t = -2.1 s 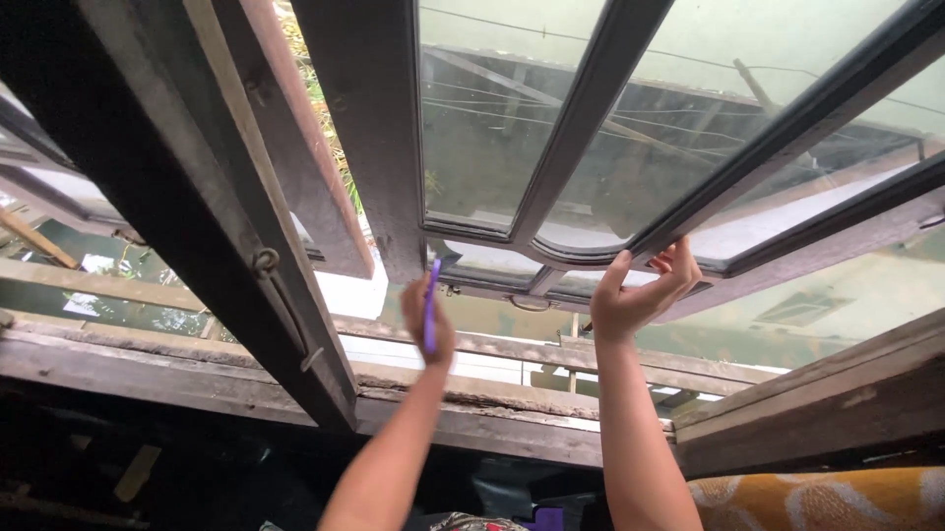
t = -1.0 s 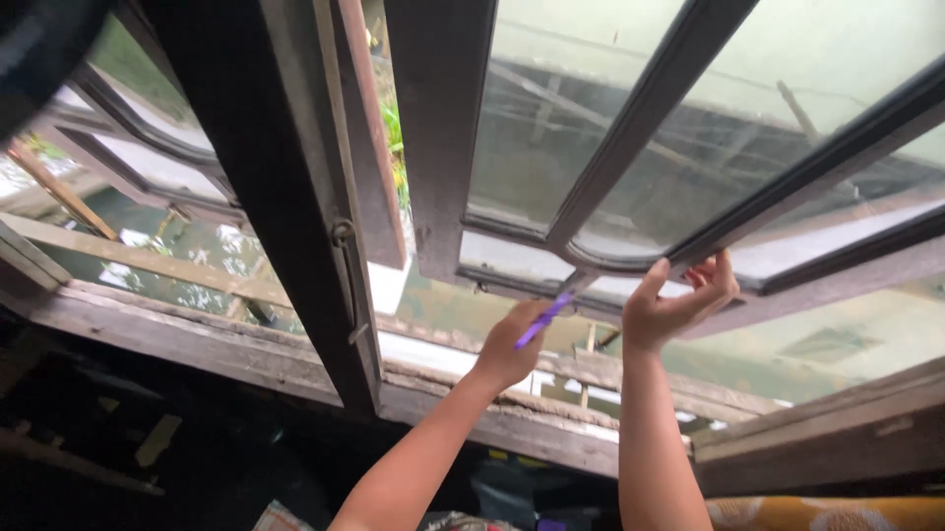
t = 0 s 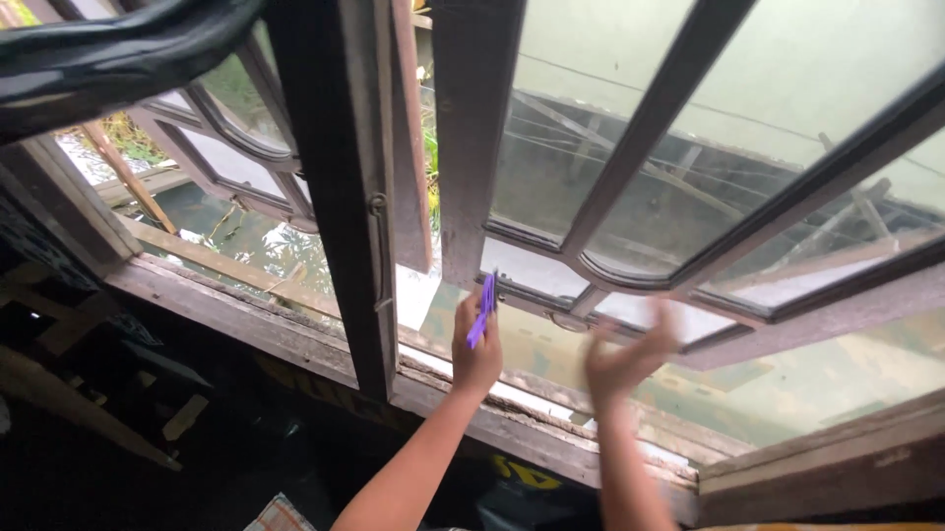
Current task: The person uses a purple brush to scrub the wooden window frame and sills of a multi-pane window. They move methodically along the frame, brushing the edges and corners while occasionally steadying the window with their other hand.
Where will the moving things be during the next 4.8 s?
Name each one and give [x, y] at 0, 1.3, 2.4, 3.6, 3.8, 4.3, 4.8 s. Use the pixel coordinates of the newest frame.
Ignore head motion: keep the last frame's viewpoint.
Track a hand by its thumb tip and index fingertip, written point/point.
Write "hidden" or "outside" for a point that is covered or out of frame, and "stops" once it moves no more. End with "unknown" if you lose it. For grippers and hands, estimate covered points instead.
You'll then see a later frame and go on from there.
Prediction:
purple hand brush: [486, 298] [463, 263] [429, 176] [461, 231] [463, 236] [450, 277] [456, 288]
left hand: [495, 314]/[488, 299] [448, 350]/[437, 305] [389, 232]/[292, 148] [391, 231]/[295, 152] [392, 232]/[297, 155] [391, 238]/[299, 162] [419, 253]/[404, 215]
right hand: [597, 317]/[645, 298] [480, 289]/[468, 273] [436, 188]/[420, 167] [456, 263]/[441, 245] [452, 264]/[440, 249] [456, 294]/[434, 274] [461, 310]/[452, 304]

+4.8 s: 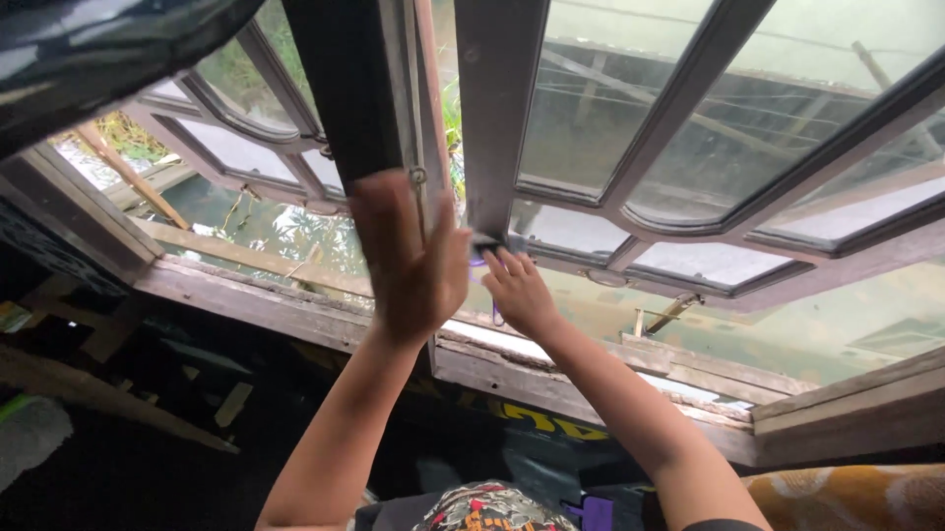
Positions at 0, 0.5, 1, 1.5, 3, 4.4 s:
purple hand brush: [489, 258] [494, 199] [488, 252] [713, 317] [872, 311] [791, 386]
left hand: [460, 230]/[443, 193] [487, 247]/[494, 203] [514, 315]/[531, 291] [617, 269]/[638, 235] [678, 284]/[696, 262] [596, 388]/[602, 366]
right hand: [496, 281]/[486, 275] [490, 239]/[480, 218] [483, 277]/[484, 271] [697, 326]/[704, 321] [881, 324]/[888, 331] [756, 389]/[755, 396]

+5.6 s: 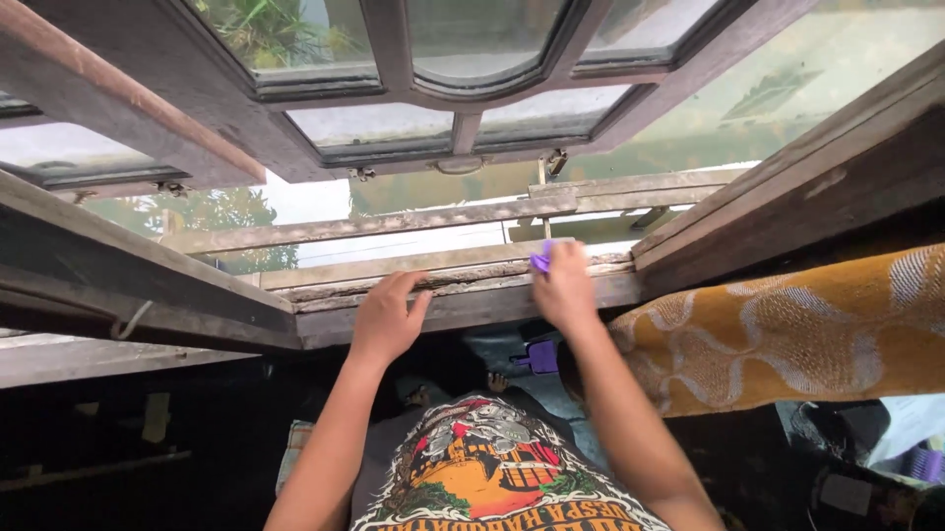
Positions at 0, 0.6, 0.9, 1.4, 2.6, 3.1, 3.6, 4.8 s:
purple hand brush: [548, 260] [488, 239] [457, 258] [449, 249] [378, 265] [380, 245] [468, 271] [603, 232]
left hand: [427, 293]/[426, 278] [360, 279]/[363, 262] [308, 304]/[323, 282] [315, 347]/[320, 331] [334, 346]/[325, 321] [332, 333]/[319, 307] [368, 323]/[365, 302] [497, 306]/[504, 297]
right hand: [545, 266]/[551, 260] [474, 246]/[474, 239] [444, 259]/[439, 252] [440, 251]/[435, 242] [366, 251]/[375, 258] [370, 246]/[365, 238] [462, 272]/[457, 261] [588, 242]/[591, 245]

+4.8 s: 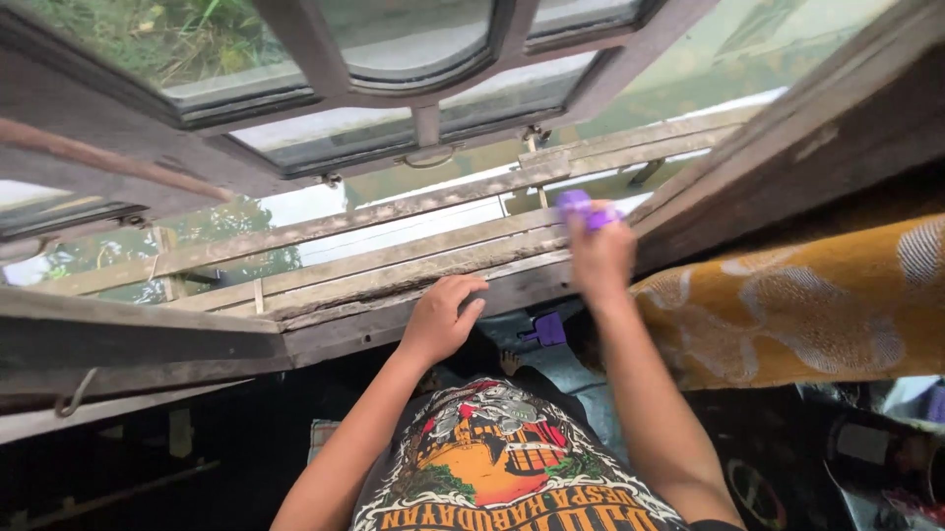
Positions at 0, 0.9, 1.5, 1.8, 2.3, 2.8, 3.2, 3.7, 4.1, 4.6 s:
purple hand brush: [582, 211] [415, 261] [316, 322] [313, 330] [305, 304] [247, 300] [24, 161] [300, 296] [311, 320] [334, 321]
left hand: [480, 302]/[487, 291] [436, 307]/[389, 254] [329, 348]/[267, 334] [292, 384]/[286, 376] [172, 384]/[185, 370] [105, 368]/[155, 331] [49, 383]/[50, 314] [46, 378]/[64, 309] stops
right hand: [567, 223]/[571, 226] [412, 256]/[409, 256] [295, 315]/[318, 317] [286, 312]/[320, 314] [308, 300]/[296, 271] [269, 281]/[283, 266] [105, 164]/[129, 146] [306, 294]/[315, 281] [316, 308]/[326, 299] [336, 306]/[343, 299]

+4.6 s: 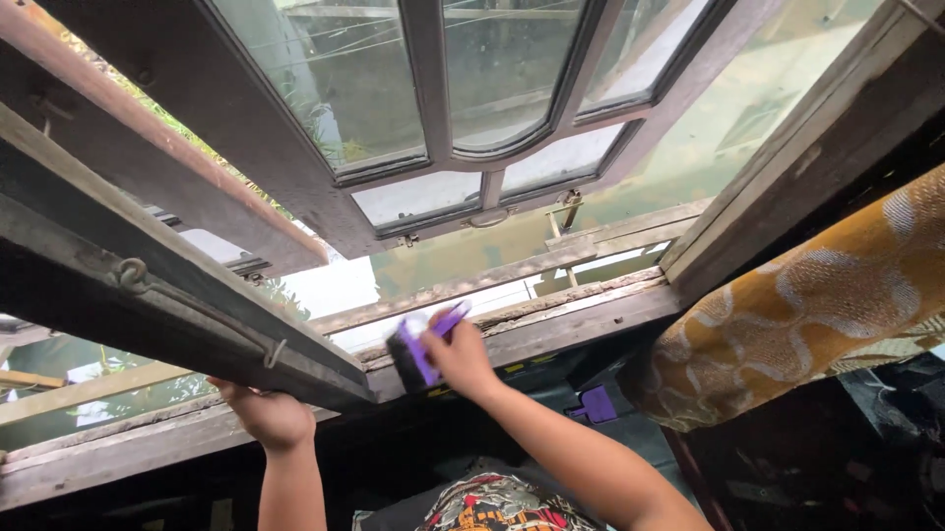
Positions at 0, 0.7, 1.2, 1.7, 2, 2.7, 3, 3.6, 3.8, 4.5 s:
purple hand brush: [419, 348] [364, 322] [513, 306] [558, 272] [589, 254] [593, 293] [495, 226] [429, 227] [429, 220] [414, 224]
left hand: [229, 357]/[249, 307] [346, 376]/[265, 366] [460, 333]/[438, 316] [487, 343]/[466, 323] [487, 343]/[465, 324] [485, 342]/[464, 320] [487, 342]/[465, 324] [464, 330]/[448, 315] [419, 288]/[405, 276] [400, 284]/[397, 271]
right hand: [422, 333]/[425, 329] [385, 309]/[384, 304] [514, 292]/[517, 289] [561, 268]/[557, 263] [590, 260]/[582, 252] [607, 300]/[600, 285] [514, 239]/[495, 232] [445, 233]/[430, 227] [443, 225]/[430, 220] [436, 234]/[427, 226]

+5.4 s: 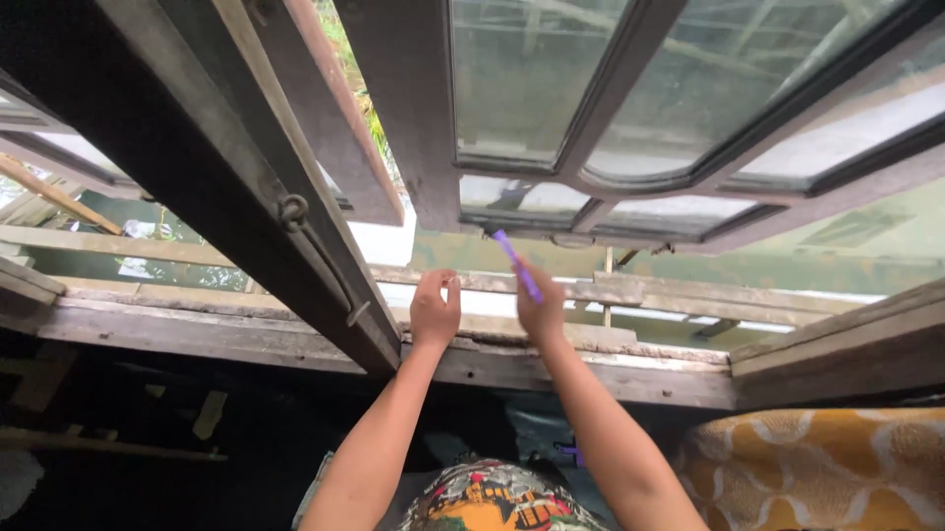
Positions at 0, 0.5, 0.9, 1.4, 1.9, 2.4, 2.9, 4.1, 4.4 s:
purple hand brush: [511, 255] [540, 276] [546, 297] [509, 245] [518, 251] [527, 269] [480, 265] stops
left hand: [455, 278]/[455, 276] [486, 258]/[475, 252] [490, 238]/[481, 241] [482, 243]/[478, 248] [483, 244]/[480, 250] [484, 259]/[480, 252] [425, 275]/[421, 265] [428, 273]/[430, 269] [428, 274]/[430, 270]
right hand: [517, 273]/[516, 260] [546, 287]/[546, 274] [559, 306]/[560, 293] [521, 264]/[523, 253] [528, 264]/[527, 256] [531, 272]/[527, 262] [481, 289]/[470, 260] [473, 294]/[468, 288] [479, 299]/[475, 292]

